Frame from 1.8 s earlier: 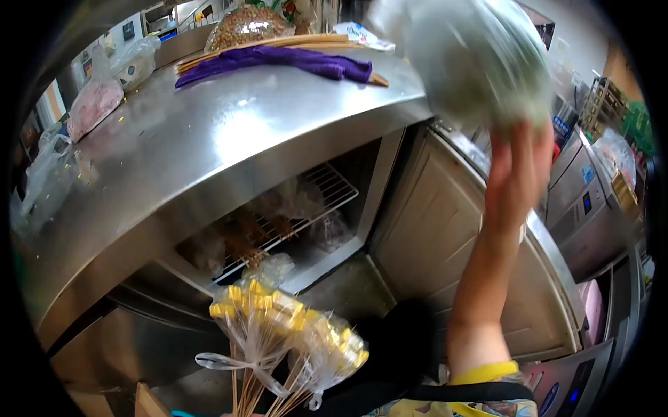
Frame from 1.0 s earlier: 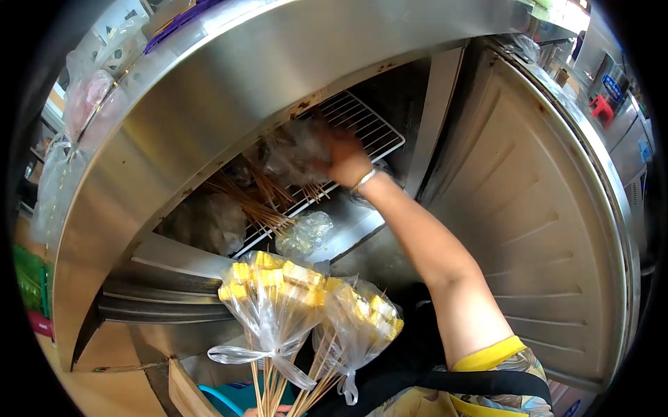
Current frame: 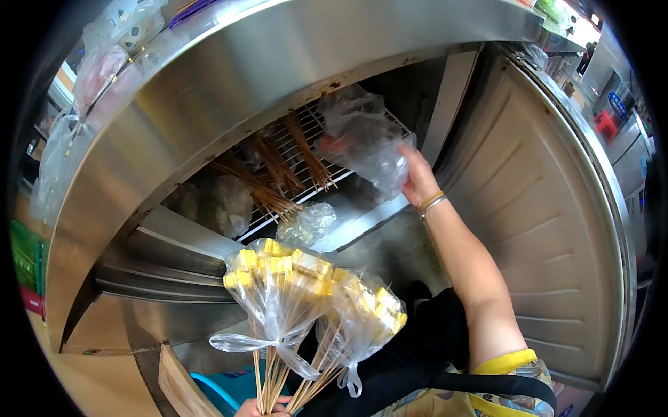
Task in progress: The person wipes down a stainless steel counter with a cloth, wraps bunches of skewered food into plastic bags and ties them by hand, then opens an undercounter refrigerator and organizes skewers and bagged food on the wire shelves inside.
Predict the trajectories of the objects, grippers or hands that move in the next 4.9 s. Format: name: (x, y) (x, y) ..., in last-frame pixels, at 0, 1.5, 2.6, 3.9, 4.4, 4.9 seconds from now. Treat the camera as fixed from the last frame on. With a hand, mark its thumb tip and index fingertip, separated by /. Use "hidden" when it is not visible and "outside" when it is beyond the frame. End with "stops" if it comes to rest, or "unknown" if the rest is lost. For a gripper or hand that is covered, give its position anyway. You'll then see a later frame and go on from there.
large bagged bunch of corn skewers: (274, 302) (277, 312) (306, 198) (287, 202) (293, 237) (300, 273)
small bagged bunch of corn skewers: (360, 323) (353, 322) (393, 206) (397, 193) (401, 234) (403, 276)
crumpled clear plastic bag: (365, 141) (299, 231) hidden hidden (340, 193) (340, 193)
bagged bunch of yellow food skewers: hidden (345, 114) (345, 114) (345, 114) (352, 92) (360, 71)
left hand: (290, 416)/(294, 402) outside/(294, 404) (336, 322)/(334, 306) (360, 332)/(353, 304) unknown
right hand: (399, 148)/(396, 143) (301, 226)/(307, 220) (364, 295)/(359, 284) (380, 295)/(373, 263) unknown

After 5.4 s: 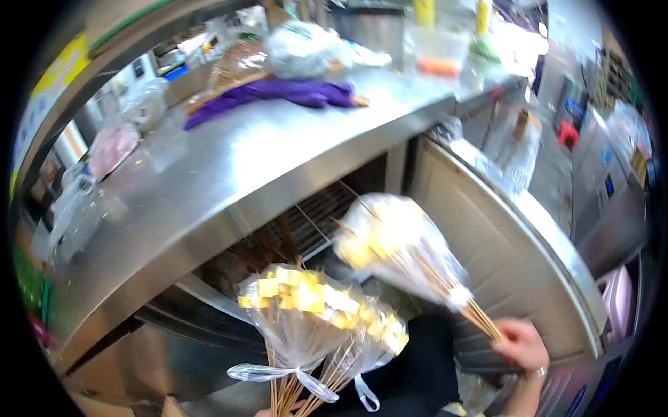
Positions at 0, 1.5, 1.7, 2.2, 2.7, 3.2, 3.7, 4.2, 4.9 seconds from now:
large bagged bunch of corn skewers: (290, 328) (276, 368) (280, 366) (278, 361) (281, 356) (285, 302) (287, 281) (267, 338) (310, 226)
small bagged bunch of corn skewers: (371, 342) (360, 369) (360, 364) (357, 361) (355, 360) (370, 304) (360, 253) hidden hidden
bagged bunch of yellow food skewers: (402, 250) hidden hidden hidden hidden (180, 124) (180, 124) (180, 124) hidden
bagged bunch of bamboo skewers: hidden (286, 231) (286, 230) (272, 225) (256, 230) (260, 239) (264, 248) (268, 257) (268, 257)
left hand: outside/(299, 409) outside outside outside outside (318, 405)/(308, 380) (340, 357)/(335, 341) (316, 403)/(317, 399) (346, 289)/(347, 294)
right hand: (493, 346)/(490, 334) (280, 242)/(284, 232) (285, 242)/(287, 239) (286, 246)/(283, 226) (267, 248)/(267, 232) (435, 293)/(431, 289) (351, 320)/(353, 314) (304, 187)/(303, 177) (320, 281)/(319, 263)

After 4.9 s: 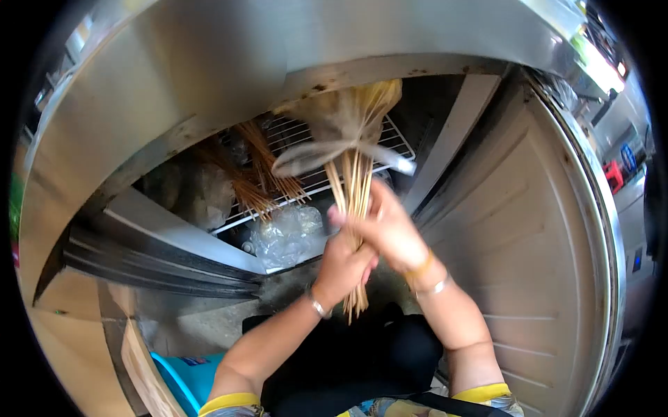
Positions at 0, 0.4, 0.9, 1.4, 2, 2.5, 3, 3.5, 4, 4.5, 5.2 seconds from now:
large bagged bunch of corn skewers: (347, 130) (365, 151) (343, 111) stops
bagged bunch of white food skewers: hidden hidden hidden hidden hidden hidden hidden hidden (239, 134) (246, 136) (257, 179)
bagged bunch of bamboo skewers: (269, 162) (269, 162) (269, 162) (269, 162) (261, 135) (293, 129) (278, 123) (316, 132) (329, 119) (328, 122) (326, 124)
left hand: (374, 237)/(373, 243) (210, 329)/(203, 305) unknown
right hand: (341, 214)/(346, 189) (346, 108)/(345, 98) (344, 99)/(352, 87) (296, 133)/(302, 118) (267, 151)/(265, 136) (295, 141)/(300, 126) (277, 138)/(282, 123) (300, 143)/(303, 134) (316, 147)/(316, 132) (319, 147)/(319, 135) (324, 148)/(322, 142)

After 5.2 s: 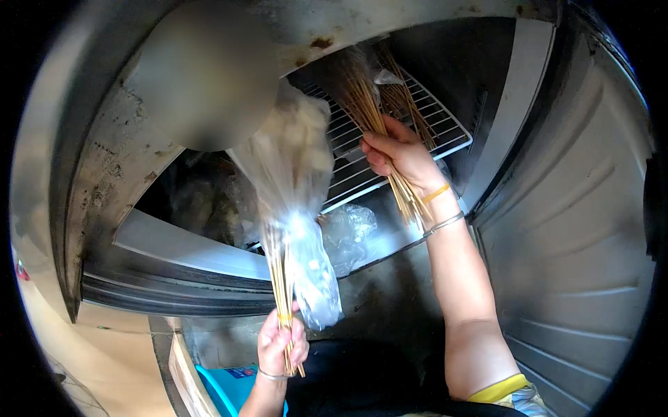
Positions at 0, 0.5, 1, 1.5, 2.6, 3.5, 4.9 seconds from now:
bagged bunch of white food skewers: (290, 182) (357, 239) (361, 251) (363, 277) (346, 288) (324, 289) (341, 288)
bagged bunch of bamboo skewers: (363, 102) (343, 113) (345, 115) (335, 111) (335, 111) hidden (330, 163)
bagged bunch of pale meat skewers: (302, 163) (302, 163) (302, 163) (302, 163) (302, 163) (304, 138) (391, 149)
left hand: (282, 330)/(293, 303) (305, 362)/(295, 344) (311, 370)/(299, 352) (310, 387)/(304, 374) (305, 398)/(295, 385) (300, 404)/(290, 393) (301, 399)/(292, 387)
right hand: (368, 135)/(364, 129) (371, 147)/(363, 137) (359, 152)/(356, 139) (322, 106)/(321, 103) (330, 131)/(334, 98) (279, 136)/(277, 124) (455, 252)/(435, 233)

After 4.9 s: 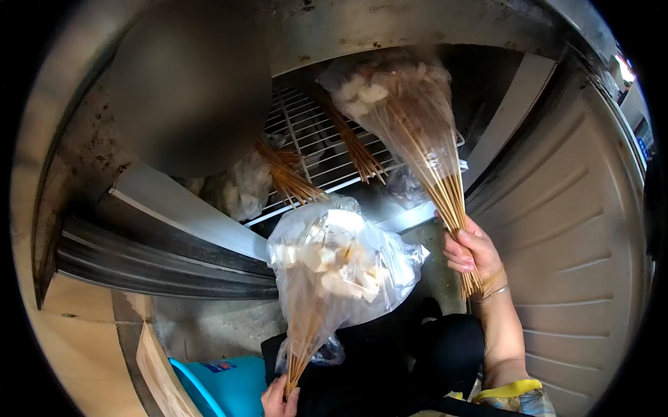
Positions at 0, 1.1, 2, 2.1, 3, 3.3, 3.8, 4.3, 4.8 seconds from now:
large bagged bunch of corn skewers: (399, 84) (399, 84) (399, 84) (399, 84) (399, 84) (399, 84) (399, 84) (413, 62) (425, 87)
bagged bunch of bamboo skewers: (350, 141) (331, 99) (320, 108) (324, 106) (333, 118) (349, 105) (320, 95) (319, 115) (319, 115)
bagged bunch of pale meat skewers: (412, 136) (330, 160) (330, 160) (330, 160) (312, 137) (325, 112) (301, 111) (305, 126) (305, 126)
right hand: (462, 229)/(441, 214) (338, 119)/(339, 114) (319, 114)/(302, 85) (344, 130)/(322, 99) (326, 172)/(340, 116) (342, 142)/(352, 88) (311, 116)/(324, 85) (421, 89)/(404, 64) (358, 82)/(352, 64)

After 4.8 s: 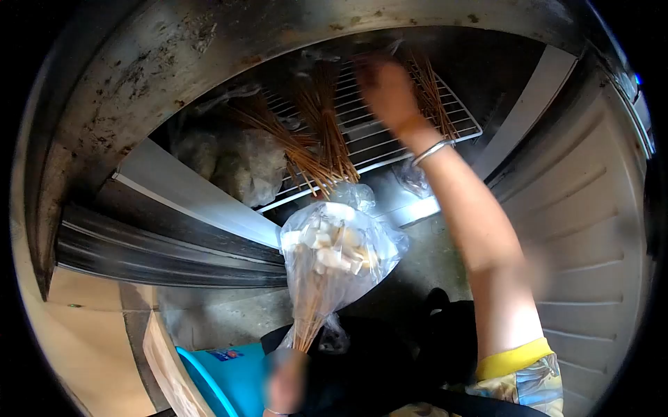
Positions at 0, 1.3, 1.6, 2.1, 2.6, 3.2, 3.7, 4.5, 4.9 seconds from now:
bagged bunch of white food skewers: (334, 259) (318, 266) (330, 259) (334, 257) (332, 263) (329, 260) (325, 265) (318, 273) (321, 275)
thick bunch of skewers in knotted bag: (282, 141) (244, 124) (298, 106) (357, 104) (348, 77) (356, 100) stops
right hand: (361, 80)/(356, 63) (235, 142)/(248, 131) (291, 115)/(297, 119) (376, 151)/(383, 140) (331, 72)/(350, 48) (278, 126)/(276, 114) (281, 143)/(283, 141) (249, 155)/(252, 156) (262, 166)/(254, 154)

